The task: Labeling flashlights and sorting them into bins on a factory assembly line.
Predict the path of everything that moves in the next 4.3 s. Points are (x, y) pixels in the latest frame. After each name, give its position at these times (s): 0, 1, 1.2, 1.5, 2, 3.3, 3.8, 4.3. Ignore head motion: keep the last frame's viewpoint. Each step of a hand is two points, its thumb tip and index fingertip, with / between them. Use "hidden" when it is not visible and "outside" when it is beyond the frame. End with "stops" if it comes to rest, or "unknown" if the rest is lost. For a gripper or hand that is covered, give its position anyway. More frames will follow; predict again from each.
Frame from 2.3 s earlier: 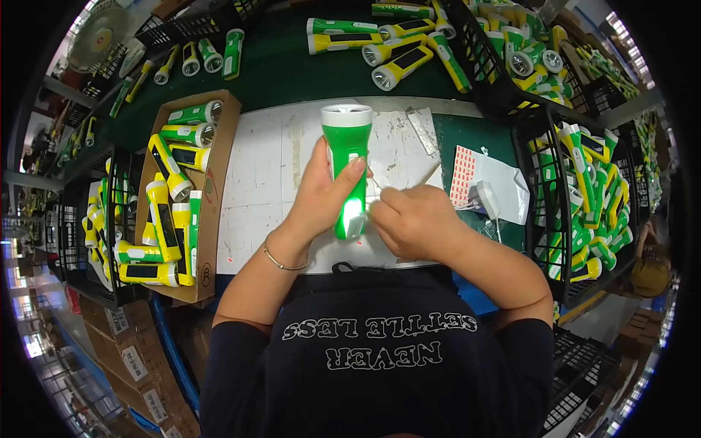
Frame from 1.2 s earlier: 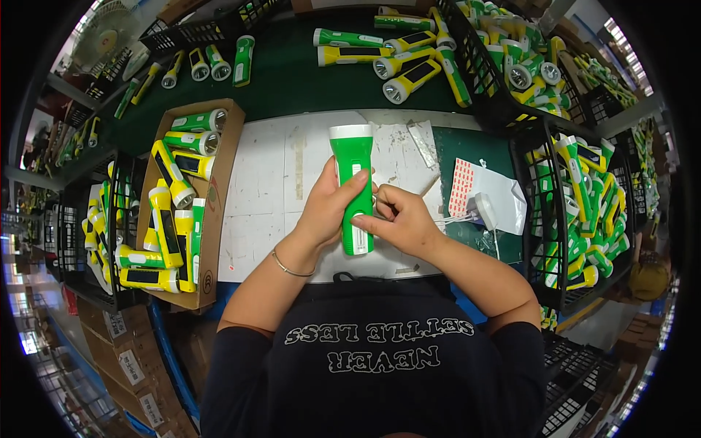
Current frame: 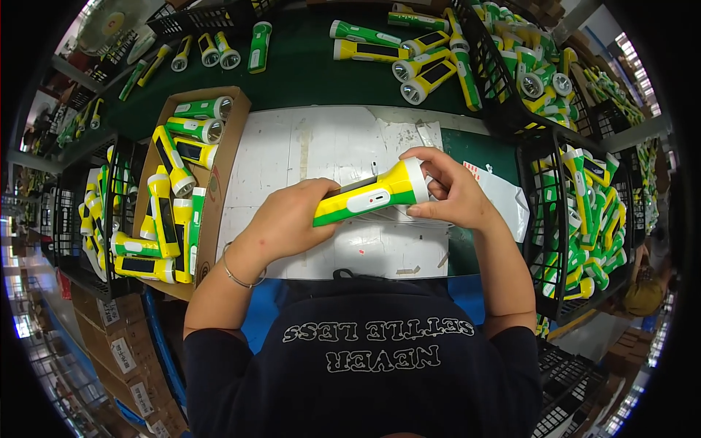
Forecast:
green and yellow flashlight: (370, 194) (376, 200) (376, 200) (377, 199) (369, 205) (372, 189) (345, 175) (351, 173)
left hand: (334, 225)/(334, 195) (341, 221)/(340, 198) (342, 220)/(342, 200) (344, 211)/(342, 199) (308, 174)/(314, 171) (352, 229)/(347, 196) (352, 204)/(338, 174) (357, 202)/(342, 172)
right hand: (409, 220)/(403, 160) (416, 227)/(412, 162) (416, 227)/(413, 162) (415, 225)/(413, 161) (413, 223)/(408, 160) (397, 202)/(398, 147) (381, 181)/(386, 174) (378, 176)/(380, 181)

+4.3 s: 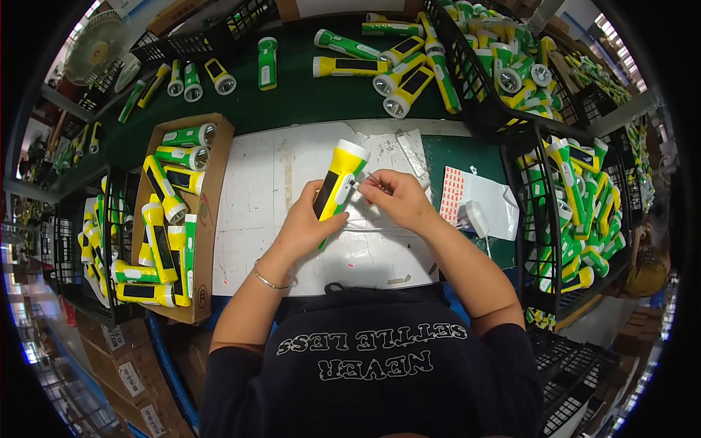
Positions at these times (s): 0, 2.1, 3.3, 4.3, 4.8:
green and yellow flashlight: (337, 188) (567, 172) stops
green and yellow flashlight: (410, 91) (410, 91) (337, 194) (331, 177) (339, 202)
white charging cable: (378, 216) (381, 231) stops
left hand: (343, 217)/(327, 189) (348, 215)/(351, 191) (331, 166)/(351, 177) (307, 150)/(332, 154) (349, 190)/(346, 176)
right hand: (361, 190)/(364, 195) (569, 193)/(591, 181) (396, 203)/(402, 189) (360, 291)/(373, 282) (381, 181)/(396, 180)

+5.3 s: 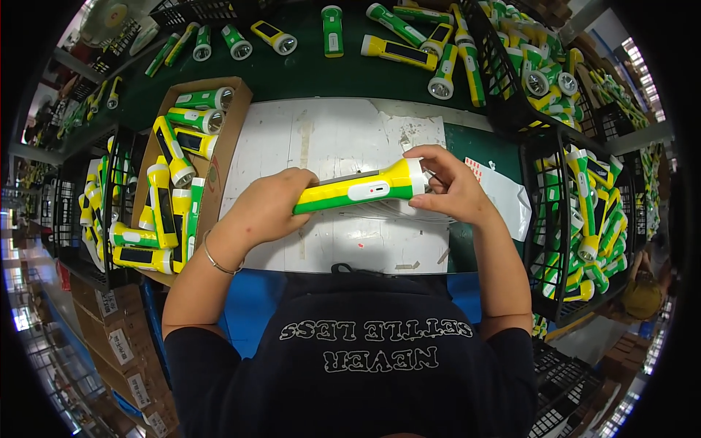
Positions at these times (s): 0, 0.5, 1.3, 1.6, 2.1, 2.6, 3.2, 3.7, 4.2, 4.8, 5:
green and yellow flashlight: (359, 189) (354, 193) (344, 166) (346, 167) (357, 167) (371, 142) (587, 175) stops
green and yellow flashlight: (445, 71) (445, 71) (445, 71) (445, 71) (445, 71) (445, 71) (445, 71) (482, 88) (362, 184) (363, 170) (367, 178)
white charging cable: (394, 215) (394, 215) (366, 210) (380, 207) (380, 209) (399, 214) stops
left hand: (309, 213)/(313, 186) (314, 223)/(315, 192) (349, 194)/(336, 166) (351, 195)/(336, 166) (354, 194)/(340, 157) (348, 164)/(358, 133) (345, 156)/(363, 136) (362, 165)/(356, 135) (362, 151)/(382, 162) (364, 139)/(373, 150) (364, 146)/(374, 153)
right hand: (411, 205)/(406, 158) (402, 213)/(396, 161) (363, 185)/(367, 173) (382, 171)/(380, 168) (377, 173)/(378, 177) (370, 211)/(383, 186) (561, 145)/(576, 141) (471, 98)/(483, 72) (402, 143)/(409, 126) (391, 201)/(398, 200) (379, 210)/(389, 211)

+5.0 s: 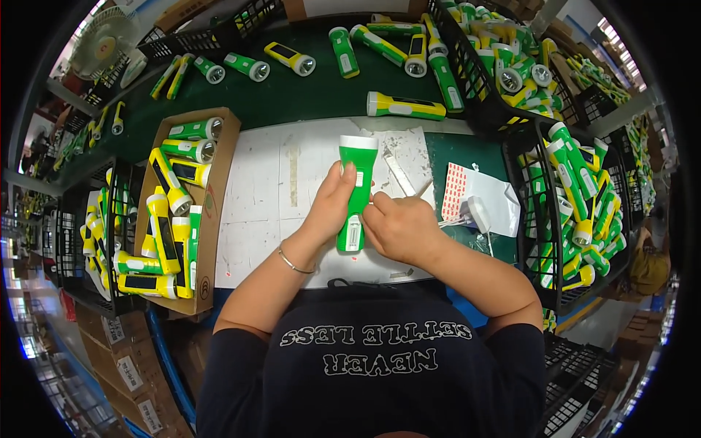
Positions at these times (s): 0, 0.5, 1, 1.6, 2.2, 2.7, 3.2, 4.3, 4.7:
green and yellow flashlight: (355, 194) (341, 186) (358, 202) (323, 199) (349, 183) (332, 162) (375, 169) hidden hidden
green and yellow flashlight: (405, 106) (405, 106) (405, 106) (405, 106) (405, 106) (405, 106) (405, 106) (411, 98) (365, 184)
white charging cable: (387, 225) (387, 225) (387, 225) (349, 222) (376, 222) (363, 217) (390, 228) stops
left hand: (347, 164)/(359, 169) (338, 163)/(348, 162) (326, 224)/(331, 198) (334, 221)/(322, 190) (355, 213)/(338, 175) (340, 184)/(318, 154) (370, 206)/(369, 163) (347, 188)/(353, 176) (352, 157)/(369, 163)
right hand: (368, 223)/(377, 223) (352, 213)/(381, 216) (391, 219)/(387, 172) (349, 216)/(354, 206) (372, 193)/(376, 199) (369, 199)/(376, 202) (394, 221)/(406, 196) (420, 122)/(428, 114) (371, 215)/(375, 216)

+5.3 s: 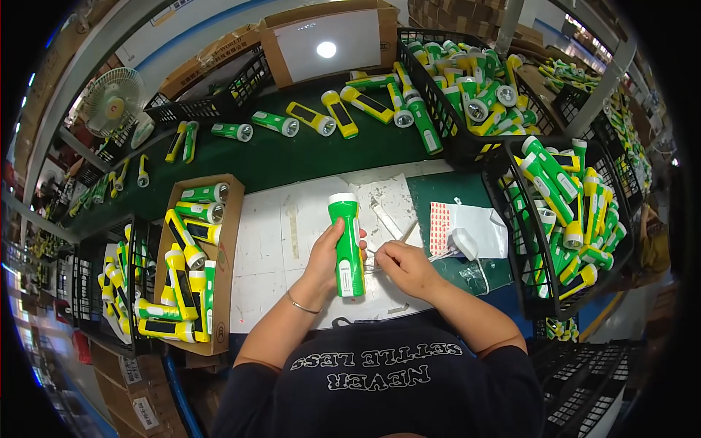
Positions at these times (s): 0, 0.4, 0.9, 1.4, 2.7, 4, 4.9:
green and yellow flashlight: (347, 244) (349, 241) (332, 234) (340, 252) (322, 256) (337, 217) hidden
white charging cable: (370, 261) (370, 261) (370, 261) (370, 261) (349, 265) (380, 269) (380, 269)
left hand: (335, 218)/(352, 225) (346, 219)/(353, 219) (312, 209)/(334, 209) (351, 238)/(347, 225) (336, 270)/(324, 242) (346, 229)/(337, 205) (328, 227)/(338, 215)
right hand: (379, 260)/(381, 262) (372, 262)/(377, 260) (361, 321)/(373, 313) (369, 230)/(386, 228) (355, 259)/(360, 254) (354, 261)/(355, 244) (441, 139)/(451, 129)

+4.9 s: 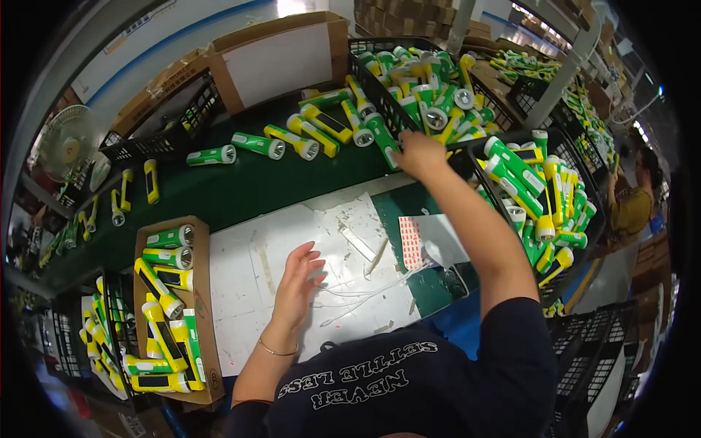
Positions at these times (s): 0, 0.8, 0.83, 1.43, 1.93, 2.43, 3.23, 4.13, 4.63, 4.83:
green and yellow flashlight: (384, 141) (330, 256) (326, 258) (322, 267) (324, 270) (313, 266) (320, 282) (294, 272) (314, 265) (320, 261)
white charging cable: (356, 298) (356, 298) (356, 298) (356, 298) (356, 298) (356, 298) (356, 298) (326, 305) (342, 299) (346, 300)
left hand: (303, 261)/(310, 245) (317, 237)/(340, 240) (314, 240)/(337, 245) (309, 249)/(332, 256) (320, 255)/(326, 251) (307, 253)/(313, 248) (322, 269)/(323, 263) (306, 295)/(289, 275) (325, 290)/(307, 268) (329, 288)/(309, 265)
right hand: (404, 152)/(413, 141) (353, 299)/(353, 262) (356, 298)/(353, 265) (366, 281)/(370, 279) (345, 291)/(348, 285) (353, 357)/(364, 351) (350, 255)/(373, 257) (327, 292)/(330, 278) (336, 267)/(338, 267) (339, 264)/(341, 268)

